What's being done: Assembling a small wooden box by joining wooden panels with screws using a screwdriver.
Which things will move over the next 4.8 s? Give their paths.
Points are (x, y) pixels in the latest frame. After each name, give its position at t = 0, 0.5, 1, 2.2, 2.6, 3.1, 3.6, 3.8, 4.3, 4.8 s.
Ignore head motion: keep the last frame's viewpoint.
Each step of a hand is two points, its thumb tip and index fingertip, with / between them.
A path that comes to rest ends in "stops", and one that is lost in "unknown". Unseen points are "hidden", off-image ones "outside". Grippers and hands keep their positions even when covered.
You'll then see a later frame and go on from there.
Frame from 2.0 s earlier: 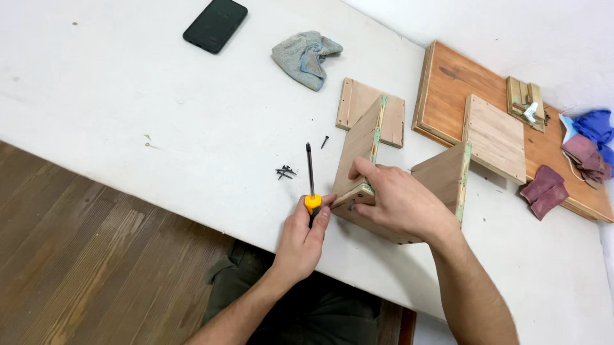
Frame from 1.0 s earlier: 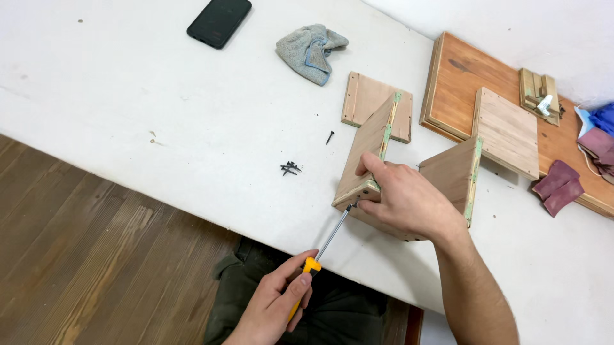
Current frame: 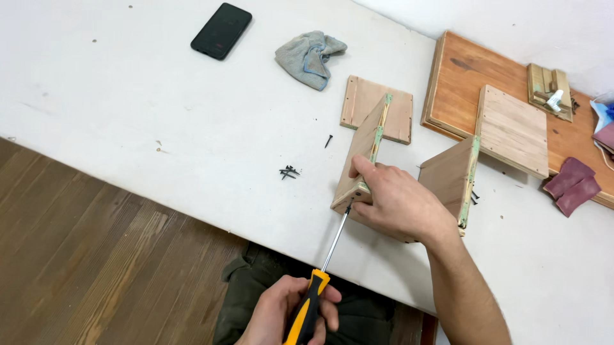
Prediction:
yellow and black screwdriver: (319, 278) (321, 279) (324, 281) (324, 283) (322, 280) (320, 277) (324, 277) (322, 275) (303, 256) (309, 251)
left hand: (308, 280)/(337, 300) (311, 274)/(342, 292) (316, 279)/(336, 298) (314, 272)/(338, 301) (317, 271)/(336, 291) (316, 265)/(329, 289) (316, 268)/(336, 285) (323, 275)/(328, 277) (293, 254)/(318, 260) (308, 265)/(315, 258)

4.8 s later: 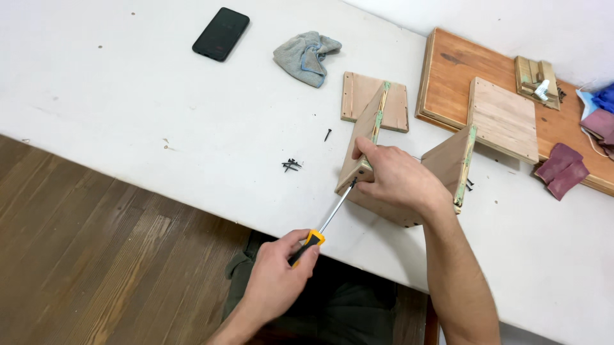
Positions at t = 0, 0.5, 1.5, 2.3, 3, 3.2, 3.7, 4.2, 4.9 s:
yellow and black screwdriver: (315, 238) (312, 236) (321, 240) (328, 246) (266, 150) (267, 128) (264, 139) stops
partly assembled wooden box: (401, 167) (398, 172) (401, 167) (403, 169) (401, 162) (400, 161) (398, 160) (382, 161) (377, 157)
black screw: (327, 135) (327, 135) (327, 135) (327, 135) (327, 135) (327, 135) hidden hidden (330, 201)
left hand: (315, 248)/(321, 243) (307, 250)/(304, 230) (322, 244)/(334, 231) (327, 242)/(345, 242) (260, 159)/(262, 145) (263, 140)/(263, 133) (323, 126)/(324, 133) (316, 207)/(312, 213) (320, 211)/(322, 221)

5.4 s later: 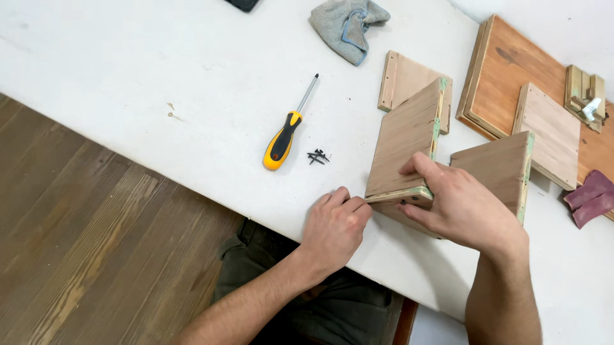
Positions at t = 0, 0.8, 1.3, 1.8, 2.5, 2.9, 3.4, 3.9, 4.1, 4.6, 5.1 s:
yellow and black screwdriver: (293, 121) (293, 121) (293, 121) (293, 121) (314, 252) (325, 263) stops
partly assembled wooden box: (441, 172) (453, 173) (452, 170) (451, 169) (456, 178) (456, 177) (453, 176) (453, 176) (454, 177) (464, 180) (467, 182)
left hand: (349, 213)/(357, 223) (367, 209)/(360, 214) (367, 205)/(362, 212) (371, 219)/(364, 205) (306, 288)/(309, 250) (317, 290)/(319, 264) (319, 289)/(319, 262) (320, 288)/(321, 263) (320, 287)/(323, 263) (339, 290)/(329, 257) (333, 285)/(328, 264)

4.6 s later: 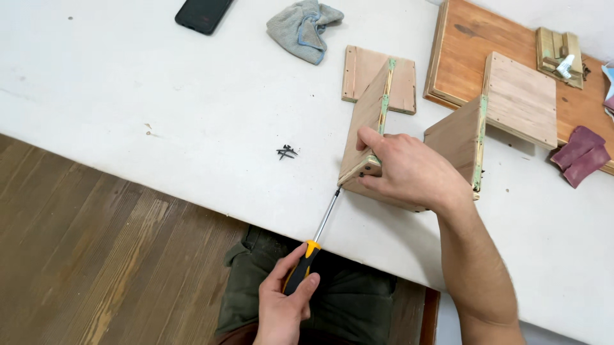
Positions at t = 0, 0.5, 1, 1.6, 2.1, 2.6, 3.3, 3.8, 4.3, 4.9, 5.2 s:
left hand: (317, 273)/(307, 245) (312, 269)/(310, 253) (299, 260)/(326, 258) (314, 273)/(306, 250) (306, 262)/(306, 244) (290, 257)/(316, 256) (324, 269)/(322, 244) (305, 255)/(313, 244) (301, 254)/(313, 254) (300, 257)/(316, 260) (312, 261)/(312, 248)

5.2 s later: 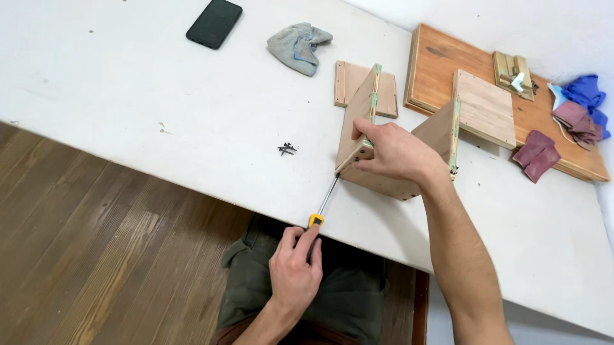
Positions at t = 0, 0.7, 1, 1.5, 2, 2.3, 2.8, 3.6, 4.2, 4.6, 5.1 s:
yellow and black screwdriver: (316, 220) (323, 224) (319, 222) (324, 221) (323, 220) (297, 222) (252, 113) stops
black screw: (356, 159) (358, 157) (358, 158) (358, 157) (358, 160) (360, 159) (365, 171) (363, 161) (363, 166) (363, 166) (366, 161)
black screw: hidden hidden hidden hidden hidden hidden hidden (293, 145) (345, 179) (343, 179) (361, 156)
left hand: (317, 240)/(317, 227) (306, 234)/(320, 243) (325, 239)/(321, 228) (328, 243)/(328, 223) (326, 239)/(329, 217) (295, 237)/(296, 211) (245, 129)/(248, 112) (285, 142)/(288, 142) (338, 188)/(342, 191) (335, 187)/(341, 190) (345, 182)/(349, 183)
right hand: (357, 166)/(360, 143) (359, 165)/(362, 142) (360, 164)/(362, 143) (359, 164)/(362, 143) (361, 164)/(361, 144) (363, 165)/(363, 144) (369, 179)/(362, 152) (369, 170)/(365, 145) (371, 174)/(366, 151) stops

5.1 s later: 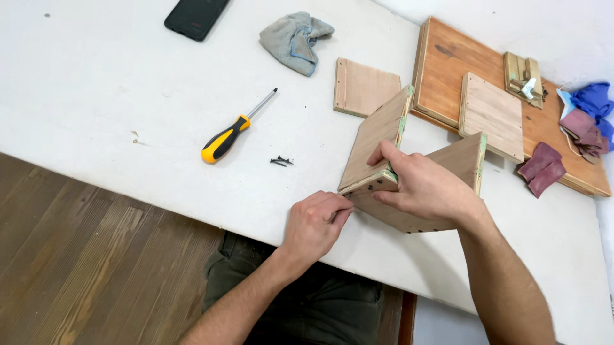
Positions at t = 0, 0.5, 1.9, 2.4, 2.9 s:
partly assembled wooden box: (408, 172) (456, 179) (414, 187) (419, 189) (415, 192)
black screw: (370, 187) (446, 142) (437, 131) hidden hidden
black screw: (365, 185) (401, 159) hidden hidden hidden
left hand: (345, 206)/(350, 209) (411, 178)/(409, 168) (417, 111)/(416, 108) (407, 115)/(413, 117) (405, 125)/(411, 118)
right hand: (379, 198)/(376, 170) (443, 165)/(445, 122) (451, 144)/(454, 128) (420, 122)/(409, 113) (417, 120)/(418, 119)

